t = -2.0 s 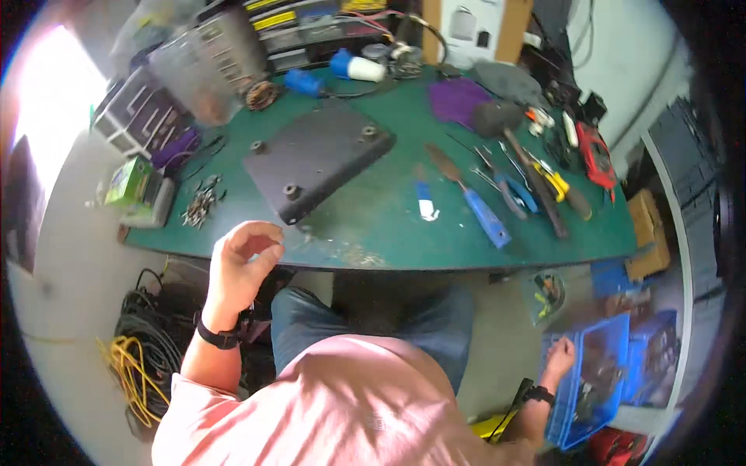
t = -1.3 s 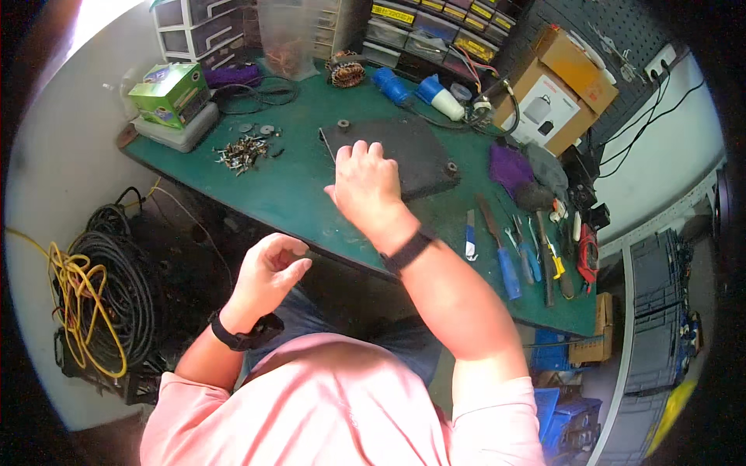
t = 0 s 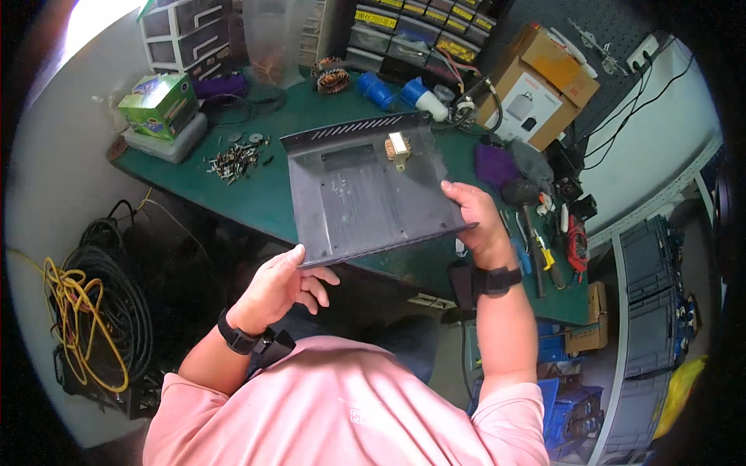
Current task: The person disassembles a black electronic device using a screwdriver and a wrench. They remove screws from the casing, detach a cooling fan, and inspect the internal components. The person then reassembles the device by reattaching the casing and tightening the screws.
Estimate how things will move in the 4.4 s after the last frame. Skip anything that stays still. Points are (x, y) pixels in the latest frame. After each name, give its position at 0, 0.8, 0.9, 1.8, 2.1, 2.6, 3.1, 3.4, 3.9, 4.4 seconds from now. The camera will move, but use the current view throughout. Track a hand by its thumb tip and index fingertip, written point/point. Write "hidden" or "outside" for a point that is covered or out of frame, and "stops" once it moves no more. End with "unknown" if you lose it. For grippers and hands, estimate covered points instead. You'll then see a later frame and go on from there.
black metal device casing with small transformer: (373, 190) (364, 232) (364, 233) (356, 232) (359, 233) (363, 228) (352, 226) (350, 226) (352, 219) (356, 218)
silver double-ended ring wrench: (521, 231) (521, 231) (521, 231) (521, 231) (521, 231) (521, 231) (532, 220) (530, 206) (444, 242) (436, 247)
left hand: (299, 246)/(327, 260) (315, 275)/(327, 275) (316, 278)/(329, 278) (264, 267)/(289, 260) (269, 266)/(290, 259) (291, 268)/(308, 267) (278, 256)/(296, 251) (286, 266)/(297, 259) (341, 285)/(334, 253) (351, 288)/(346, 251)
right hand: (446, 181)/(436, 189) (429, 221)/(439, 231) (424, 218)/(433, 222) (506, 234)/(506, 228) (557, 222)/(557, 219) (529, 235)/(528, 238) (529, 228)/(531, 229) (537, 214)/(534, 219) (449, 242)/(454, 260) (437, 252)/(444, 262)

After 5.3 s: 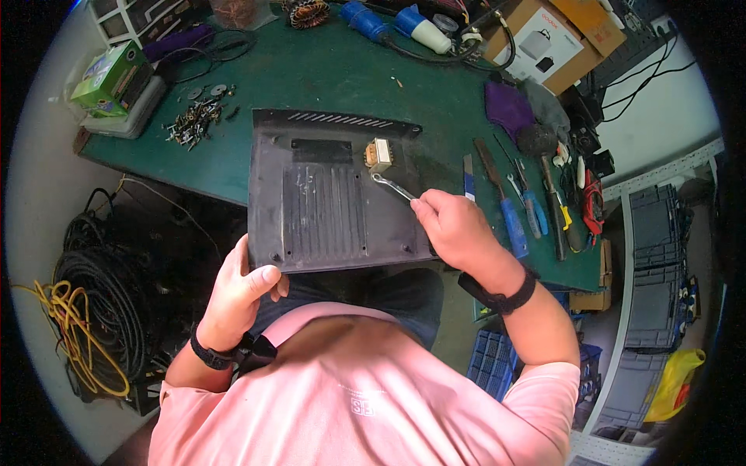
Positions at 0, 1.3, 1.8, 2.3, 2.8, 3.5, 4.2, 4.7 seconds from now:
silver double-ended ring wrench: (411, 198) (411, 185) (484, 161) (478, 173) (444, 196) (407, 201) (410, 175) (504, 181)
left hand: (272, 266)/(281, 238) (251, 250)/(273, 231) (245, 248)/(269, 231) (247, 249)/(270, 233) (258, 255)/(276, 234) (278, 269)/(282, 246) (267, 265)/(279, 241) (245, 250)/(270, 227)
right hand: (415, 202)/(424, 215) (418, 192)/(432, 190) (474, 159)/(459, 167) (460, 174)/(446, 181) (444, 195)/(447, 217) (404, 197)/(415, 224) (405, 175)/(428, 182) (506, 185)/(513, 193)

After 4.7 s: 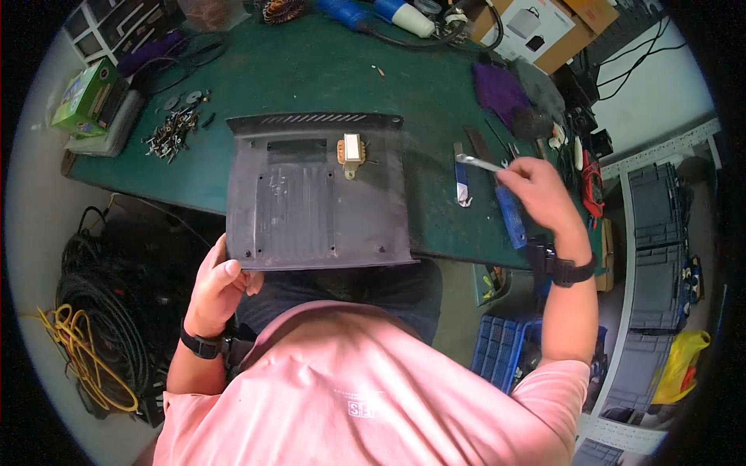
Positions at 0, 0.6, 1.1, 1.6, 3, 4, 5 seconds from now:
black metal device casing with small transformer: (317, 195) (316, 192) (318, 191) (321, 188) (379, 113) (386, 118) (416, 130)
silver double-ended ring wrench: (498, 170) (518, 163) (509, 164) stops
blue-handled needle-nose pliers: (514, 153) (514, 153) (514, 153) (514, 153) (432, 273) (419, 220) (419, 222)
left hand: (228, 261)/(256, 233) (210, 268)/(249, 245) (229, 261)/(279, 255) (228, 249)/(286, 253) (305, 132)/(300, 89) (312, 162)/(291, 96) (319, 121)/(290, 69)
right hand: (500, 174)/(508, 181) (524, 167)/(523, 164) (519, 183)/(518, 166) (548, 221)/(556, 212) (434, 318)/(412, 290) (426, 259)/(408, 251) (428, 259)/(404, 252)

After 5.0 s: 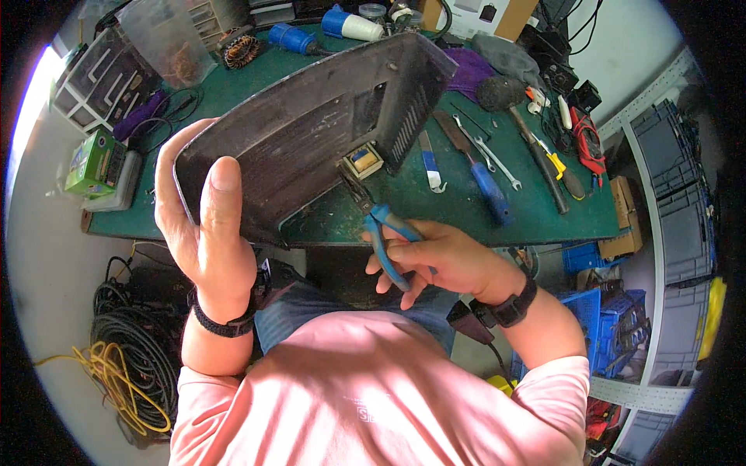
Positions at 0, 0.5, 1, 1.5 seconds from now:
blue-handled needle-nose pliers: (378, 216) (377, 216) (379, 215) (384, 234)
right hand: (390, 249)/(374, 248) (396, 233)/(364, 237) (373, 239)/(370, 237) (385, 262)/(379, 252)

